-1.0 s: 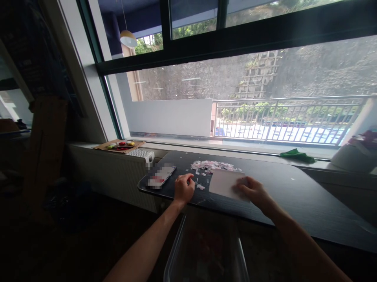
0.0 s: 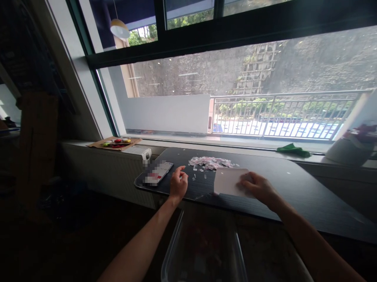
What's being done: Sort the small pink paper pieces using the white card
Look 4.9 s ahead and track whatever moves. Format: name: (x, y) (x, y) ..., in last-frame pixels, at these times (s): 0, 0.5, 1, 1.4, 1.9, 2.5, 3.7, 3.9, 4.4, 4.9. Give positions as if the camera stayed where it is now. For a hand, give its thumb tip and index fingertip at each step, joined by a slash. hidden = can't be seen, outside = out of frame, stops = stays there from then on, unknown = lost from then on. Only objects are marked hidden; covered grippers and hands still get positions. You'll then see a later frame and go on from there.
white card: (230, 182) (236, 189) (230, 189) (225, 189) (226, 192) (228, 189) (220, 169) (222, 174) stops
left hand: (184, 174)/(185, 167) (184, 175)/(186, 167) (191, 179)/(194, 171) (190, 178)/(194, 171) (190, 178)/(193, 170) (187, 175)/(191, 169) (175, 175)/(179, 168) (178, 176)/(182, 174) (200, 189)/(206, 187) (200, 187)/(203, 184)
right hand: (241, 181)/(240, 179) (244, 188)/(244, 185) (237, 189)/(236, 185) (233, 189)/(231, 186) (234, 191)/(230, 186) (237, 186)/(233, 182) (225, 171)/(225, 169) (226, 173)/(226, 170) (228, 176)/(229, 173) (228, 174)/(228, 172)

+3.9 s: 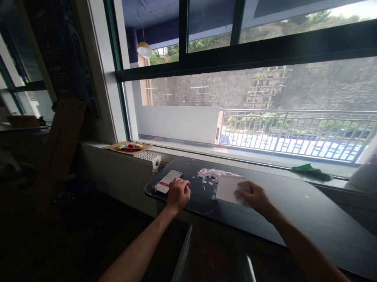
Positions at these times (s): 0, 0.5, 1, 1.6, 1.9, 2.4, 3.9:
white card: (232, 190) (234, 191) (233, 190) (229, 181) (228, 184) (237, 189) (244, 188)
left hand: (186, 187)/(191, 185) (209, 203)/(215, 202) (209, 201)/(212, 198) (195, 187)/(199, 187) (195, 190)/(199, 188) stops
right hand: (237, 189)/(237, 186) (239, 193)/(240, 190) (239, 191)/(239, 188) (236, 184)/(233, 181) (234, 187)/(233, 185) (243, 194)/(244, 192) (248, 191)/(249, 191)

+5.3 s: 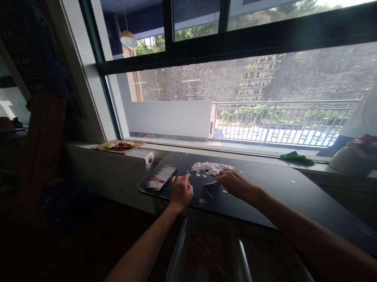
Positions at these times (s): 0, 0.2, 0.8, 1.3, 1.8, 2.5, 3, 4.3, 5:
white card: (212, 183) (235, 195) (227, 192) (239, 195) (241, 197) (252, 187) (257, 192) (269, 205) (226, 185)
right hand: (224, 181)/(221, 187) (252, 195)/(248, 204) (239, 197)/(235, 201) (254, 205)/(247, 209) (259, 207)/(252, 212) (259, 189)/(260, 185) (265, 196)/(264, 191) (279, 207)/(275, 201) (230, 188)/(232, 183)

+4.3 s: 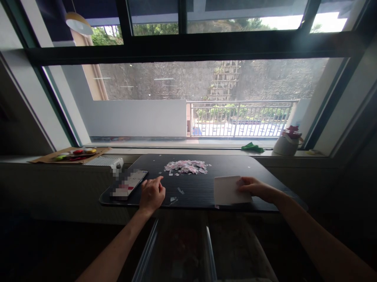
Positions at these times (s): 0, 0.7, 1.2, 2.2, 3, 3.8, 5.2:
white card: (231, 190) (197, 180) (192, 189) (199, 189) (201, 184) (232, 171) (210, 175)
left hand: (161, 185)/(163, 178) (161, 186)/(164, 177) (161, 186)/(164, 178) (161, 186)/(164, 178) (161, 186)/(165, 180) (163, 186)/(166, 186) (165, 187)/(168, 186)
right hand: (237, 191)/(235, 186) (200, 182)/(202, 177) (199, 191)/(196, 186) (205, 189)/(202, 184) (206, 185)/(206, 179) (242, 177)/(235, 173) (222, 177)/(218, 177)

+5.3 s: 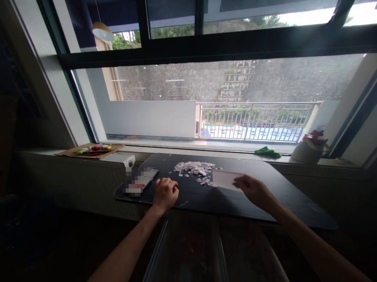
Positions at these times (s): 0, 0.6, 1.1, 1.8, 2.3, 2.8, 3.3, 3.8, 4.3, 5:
white card: (227, 180) (233, 180) (248, 186) (249, 199) (241, 187) (225, 183) (225, 192) (219, 196) (215, 195) (230, 180)
left hand: (175, 186)/(178, 186) (175, 187)/(178, 187) (175, 186)/(177, 187) (175, 186)/(177, 186) (175, 186)/(177, 186) (175, 186)/(178, 186) (175, 186)/(178, 186) (175, 187)/(179, 186) (182, 192)/(184, 191) (183, 192)/(185, 191)
right hand: (237, 181)/(233, 181) (242, 183)/(239, 181) (259, 187)/(256, 182) (257, 199)/(252, 196) (250, 189)/(248, 184) (233, 186)/(233, 182) (233, 193)/(231, 188) (228, 197)/(224, 191) (225, 196)/(220, 191) (236, 184)/(237, 180)

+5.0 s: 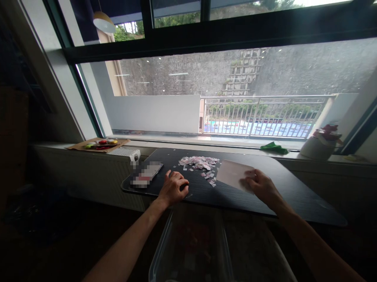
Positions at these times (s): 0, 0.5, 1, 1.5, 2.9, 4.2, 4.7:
white card: (235, 175) (230, 182) (236, 180) (240, 185) (265, 197) (233, 179) (238, 181)
left hand: (187, 187)/(189, 185) (194, 187)/(196, 188) (198, 188)/(201, 187) (199, 187)/(203, 185) (194, 183)/(194, 180) (198, 188)/(200, 187) (208, 188)/(206, 192)
right hand: (241, 179)/(242, 175) (240, 182)/(240, 179) (246, 183)/(243, 179) (254, 185)/(250, 184) (278, 200)/(273, 196) (243, 181)/(242, 178) (248, 185)/(247, 183)

